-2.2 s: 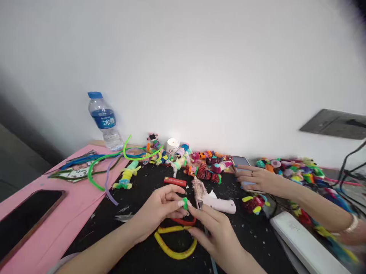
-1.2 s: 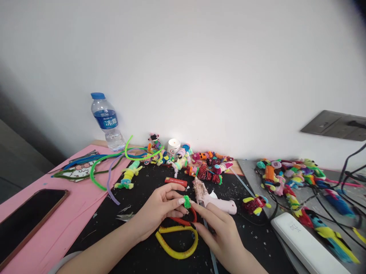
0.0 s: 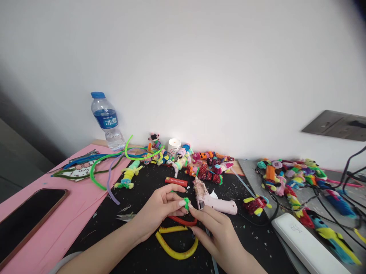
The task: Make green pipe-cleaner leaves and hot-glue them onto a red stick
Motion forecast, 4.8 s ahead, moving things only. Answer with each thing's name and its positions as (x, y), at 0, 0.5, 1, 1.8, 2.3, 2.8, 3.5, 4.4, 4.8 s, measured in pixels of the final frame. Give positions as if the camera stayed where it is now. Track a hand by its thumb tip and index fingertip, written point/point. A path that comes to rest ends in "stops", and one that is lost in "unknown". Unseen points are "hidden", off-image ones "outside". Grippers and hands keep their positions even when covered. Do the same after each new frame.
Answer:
green pipe-cleaner leaf cluster: (187, 203) (187, 204) (190, 202) (193, 211) (194, 211) (194, 211) (193, 213) (193, 213) (193, 209)
left hand: (186, 201)/(186, 191) (187, 202)/(186, 192) (188, 203)/(189, 196) (189, 212)/(191, 212) (189, 213)/(192, 214) (189, 212)/(192, 214) (189, 212)/(192, 216) (190, 216)/(193, 214) (189, 211)/(191, 211)
right hand: (195, 226)/(187, 212) (194, 227)/(187, 213) (204, 215)/(200, 208) (201, 215)/(197, 210) (201, 215)/(196, 212) (201, 216)/(196, 211) (200, 215)/(196, 215) (201, 216)/(197, 211) (202, 218)/(197, 209)

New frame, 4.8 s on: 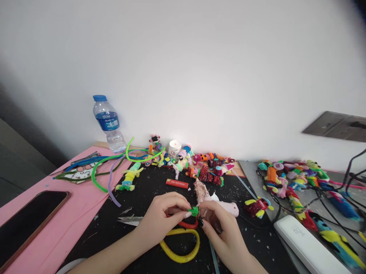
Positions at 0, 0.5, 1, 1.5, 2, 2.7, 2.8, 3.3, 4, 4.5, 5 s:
green pipe-cleaner leaf cluster: (194, 212) (195, 214) (194, 214) (195, 215) (195, 215) (195, 214) (195, 212) (195, 216) (202, 202) stops
bunch of lime and purple pipe cleaners: (128, 158) (128, 158) (128, 158) (128, 158) (128, 158) (128, 158) (128, 158) (128, 158) (127, 156) (135, 162) (121, 165)
long bright green pipe cleaner: (95, 167) (95, 167) (95, 167) (95, 167) (95, 167) (95, 167) (95, 167) (95, 167) (95, 167) (95, 167) (99, 153)
dark olive pipe cleaner: (89, 177) (89, 177) (89, 177) (89, 177) (89, 177) (89, 177) (89, 177) (89, 177) (89, 177) (89, 177) (80, 182)
left hand: (190, 213)/(192, 213) (190, 213)/(192, 214) (190, 215)/(193, 215) (190, 215)/(193, 218) (191, 216)/(193, 219) (190, 214)/(193, 217) (189, 213)/(192, 215) (191, 216)/(194, 220) (144, 167)/(143, 154) (141, 161)/(139, 164) (128, 162)/(125, 162)
right hand: (203, 221)/(198, 211) (202, 218)/(197, 214) (202, 218)/(198, 213) (203, 217)/(198, 216) (203, 217)/(198, 216) (203, 216)/(198, 214) (204, 216)/(199, 209) (202, 216)/(197, 217) (211, 208)/(207, 204) stops

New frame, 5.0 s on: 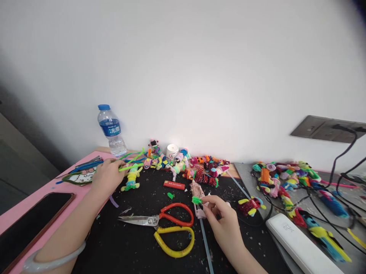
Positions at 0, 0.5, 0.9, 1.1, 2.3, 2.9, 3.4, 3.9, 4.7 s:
bunch of lime and purple pipe cleaners: (122, 168) (117, 160) (119, 159) (120, 161) (245, 205) (245, 205) (245, 205) (245, 205) hidden
long bright green pipe cleaner: (102, 157) (106, 145) (109, 136) (81, 134) (102, 158) stops
dark olive pipe cleaner: (85, 183) (81, 189) (118, 141) (116, 141) (121, 170) stops
left hand: (129, 165)/(125, 165) (121, 158)/(125, 155) (123, 156)/(126, 152) (125, 157)/(129, 154) (220, 172)/(230, 168) (188, 206)/(193, 203) (188, 206)/(191, 206) (189, 209)/(191, 197) (189, 209)/(192, 200)

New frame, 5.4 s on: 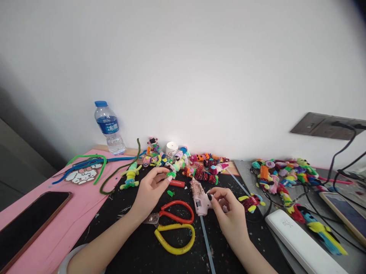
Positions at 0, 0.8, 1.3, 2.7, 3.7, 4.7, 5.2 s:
green pipe-cleaner leaf cluster: (172, 174) (173, 177) (172, 176) (181, 190) (181, 189) (178, 184) (168, 171)
pink hot glue gun: (203, 202) (203, 201) (210, 200) (212, 201) (212, 201) (212, 199) (203, 204)
left hand: (171, 178)/(169, 174) (173, 179)/(172, 175) (170, 178)/(171, 172) (180, 193)/(180, 187) (179, 190)/(179, 185) (176, 185)/(176, 180) (166, 174)/(165, 168)
right hand: (213, 197)/(214, 199) (216, 211)/(206, 195) (210, 204)/(207, 200) (206, 207)/(202, 201) (207, 208)/(207, 211) (207, 202)/(207, 205) (219, 213)/(207, 197)

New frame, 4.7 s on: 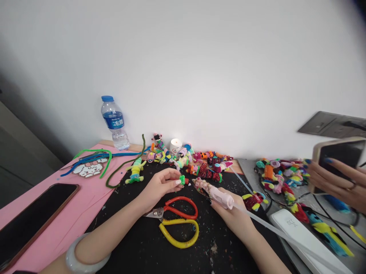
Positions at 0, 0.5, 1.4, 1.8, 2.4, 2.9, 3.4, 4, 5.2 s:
green pipe-cleaner leaf cluster: (182, 180) (173, 168) (170, 167) (180, 176) (183, 180) (186, 184) (187, 186) stops
small green pipe-cleaner leaf: (174, 189) (174, 189) (184, 184) (189, 181) (193, 182) (190, 185) (191, 187) stops
pink hot glue gun: (217, 196) (207, 201) (231, 208) stops
left hand: (181, 181)/(181, 176) (171, 170)/(170, 164) (170, 168)/(167, 163) (179, 177)/(177, 173) (182, 184)/(180, 178) (185, 187)/(182, 181) (185, 190)/(184, 184) (185, 189)/(184, 184) (185, 190)/(183, 187)
right hand: (212, 199)/(211, 201) (223, 210)/(211, 194) (180, 185)/(178, 189) (197, 184)/(190, 185) (199, 186)/(193, 183) (197, 187)/(192, 187) (197, 188)/(190, 189) stops

